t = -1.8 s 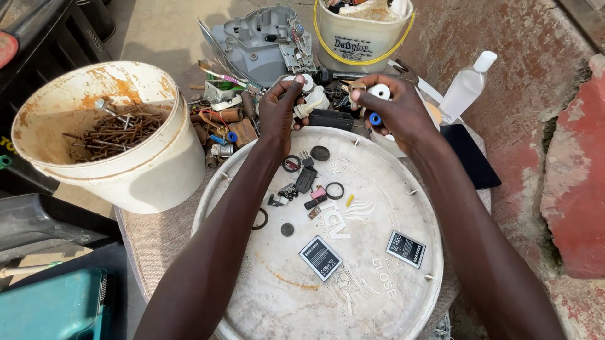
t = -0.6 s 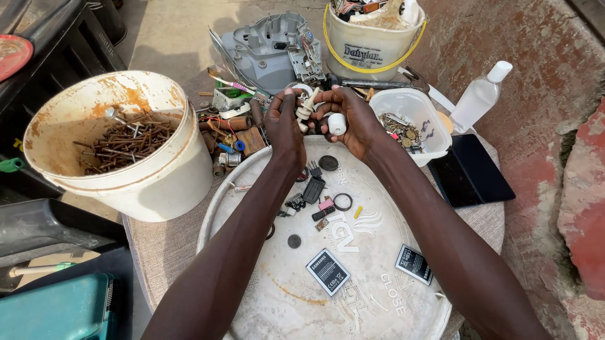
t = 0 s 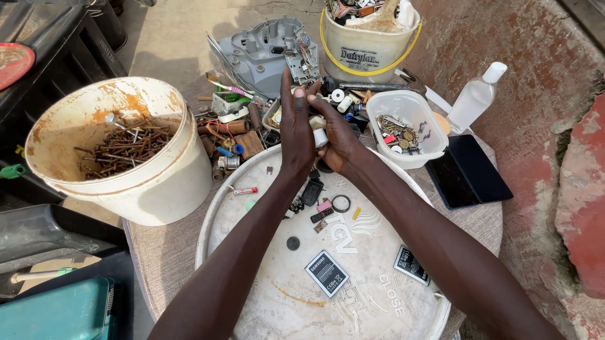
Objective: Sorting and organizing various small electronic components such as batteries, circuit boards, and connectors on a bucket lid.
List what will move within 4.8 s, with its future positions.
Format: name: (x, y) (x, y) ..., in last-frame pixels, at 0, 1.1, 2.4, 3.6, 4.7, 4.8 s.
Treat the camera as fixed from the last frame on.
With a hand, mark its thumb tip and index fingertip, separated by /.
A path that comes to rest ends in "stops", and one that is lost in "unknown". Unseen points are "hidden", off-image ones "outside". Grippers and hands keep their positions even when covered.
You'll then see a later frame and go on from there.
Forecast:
left hand: (301, 93)/(286, 69) (307, 99)/(303, 80) (321, 126)/(323, 125) (316, 126)/(320, 124) stops
right hand: (305, 95)/(304, 111) (380, 69)/(369, 62) (359, 121)/(348, 112) (335, 208)/(331, 208) (337, 189)/(331, 188) (333, 188)/(324, 186)

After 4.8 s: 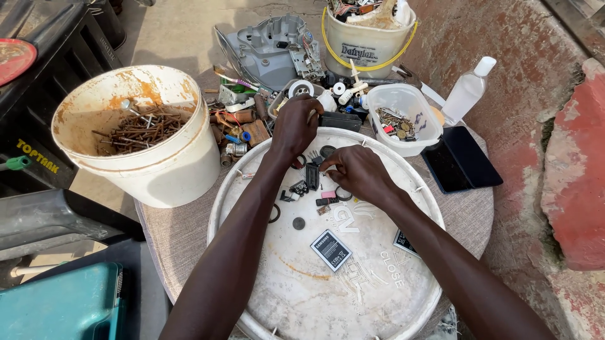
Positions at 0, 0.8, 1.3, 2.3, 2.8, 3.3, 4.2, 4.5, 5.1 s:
mint green cylinder: (259, 190) (259, 190) (265, 195) (273, 208) (277, 212) (254, 206) (257, 197) stops
left hand: (315, 115)/(322, 114) (293, 152)/(303, 147) (266, 202)/(277, 187) (253, 208)/(265, 203) (274, 217)/(275, 206) (250, 209)/(254, 194) (278, 158)/(284, 156) (275, 159)/(280, 158) (330, 123)/(331, 100)
right hand: (333, 175)/(325, 173) (331, 185)/(329, 187) (341, 167)/(334, 159) (310, 173)/(306, 179) (303, 203)/(303, 210) (289, 195)/(285, 199) (300, 162)/(294, 158) (291, 161)/(285, 158) (333, 115)/(329, 134)

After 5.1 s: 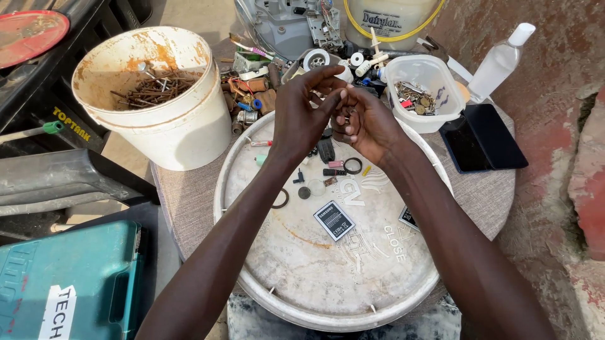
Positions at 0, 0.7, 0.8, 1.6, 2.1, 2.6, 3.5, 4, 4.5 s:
small tube with red cap: (262, 144) (262, 144) (262, 144) (262, 144) (262, 144) (272, 143) (334, 89) (339, 92) (344, 94)
left hand: (341, 91)/(343, 66) (315, 156)/(324, 151) (305, 154)/(314, 145) (277, 194)/(277, 200) (254, 175)/(261, 149) (264, 147)/(272, 137) (332, 76)/(341, 90) (337, 80)/(349, 94) (337, 82)/(347, 103)
right hand: (346, 84)/(341, 104) (350, 184)/(342, 181) (339, 184)/(333, 180) (344, 150)/(359, 172) (349, 143)/(334, 139) (327, 141)/(325, 142) (334, 101)/(339, 83) (336, 101)/(338, 85) (343, 104)/(345, 91)

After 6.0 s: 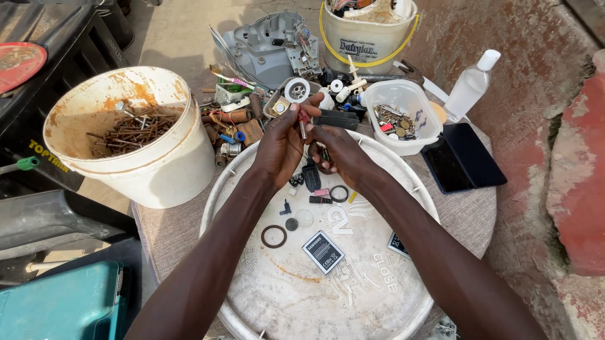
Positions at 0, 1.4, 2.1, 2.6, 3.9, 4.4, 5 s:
small pink component: (321, 192) (321, 192) (321, 192) hidden hidden (244, 103) (243, 103)
small dark red piece: hidden (290, 112) (322, 117) hidden hidden hidden hidden
left hand: (294, 104)/(315, 107) (281, 102)/(302, 104) (312, 114)/(316, 105) (320, 183)/(325, 178) (261, 103)/(262, 100) (237, 97)/(251, 98) (235, 98)/(249, 99)
right hand: (308, 126)/(305, 141) (410, 65)/(387, 74) (321, 127)/(319, 121) (334, 131)/(330, 132) (302, 181)/(294, 167) (288, 180)/(285, 179) (342, 112)/(342, 114)

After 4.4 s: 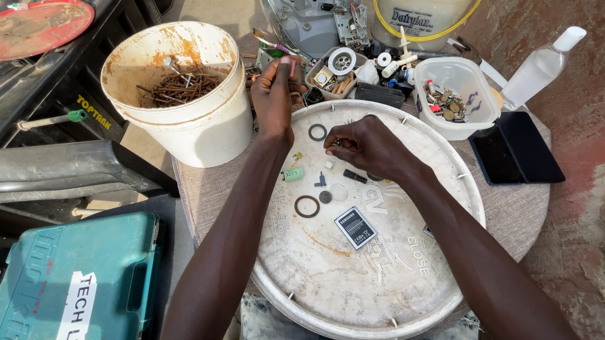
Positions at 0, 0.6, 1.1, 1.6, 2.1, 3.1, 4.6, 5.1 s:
Samsung battery with pale border: (355, 228) (355, 228) (355, 228) (355, 228) (355, 228) (392, 132) (314, 39) (300, 63)
black Samsung battery: (428, 232) (428, 232) (428, 232) (428, 232) (448, 230) (423, 153) hidden (307, 59)
small yellow piece: (391, 177) (391, 177) (391, 177) (418, 164) hidden hidden hidden hidden
left hand: (287, 60)/(301, 62) (285, 60)/(298, 63) (333, 76)/(336, 82) (346, 88)/(340, 97) (350, 109)/(361, 119) (384, 125)/(382, 135) (264, 47)/(270, 31) (267, 52)/(269, 35)
right hand: (328, 153)/(325, 151) (393, 86)/(394, 88) (403, 138)/(394, 137) (419, 168)/(412, 175) (436, 237)/(446, 217) (423, 128)/(412, 140) (302, 25)/(318, 41) (310, 63)/(317, 55)

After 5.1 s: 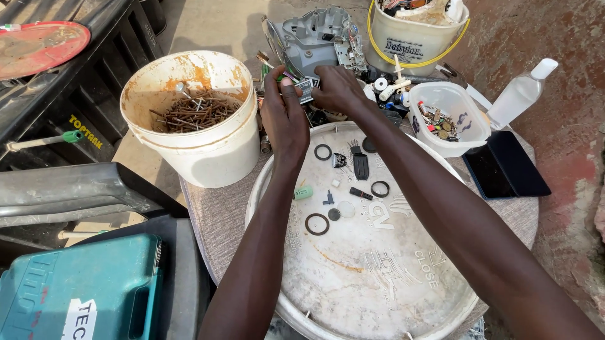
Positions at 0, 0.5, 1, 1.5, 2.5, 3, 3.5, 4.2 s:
flat black plastic casing: (361, 166) (361, 166) (361, 166) (361, 166) (389, 153) (395, 153) (401, 149) (398, 149)
black connector with metal contacts: (339, 160) (339, 160) (339, 160) (346, 154) (372, 115) (376, 121) (375, 118) (379, 117)
left hand: (280, 83)/(281, 67) (302, 96)/(299, 76) (334, 137)/(349, 127) (340, 160)/(348, 149) (365, 113)/(371, 102) (370, 114)/(376, 105) (367, 116)/(373, 105) (375, 121)/(378, 120)
right hand: (313, 90)/(319, 83) (360, 200)/(357, 197) (360, 145)/(365, 144) (408, 114)/(396, 120) (383, 136)/(385, 133) (382, 123)/(377, 134) (389, 119)/(383, 124) (391, 118)/(389, 121)

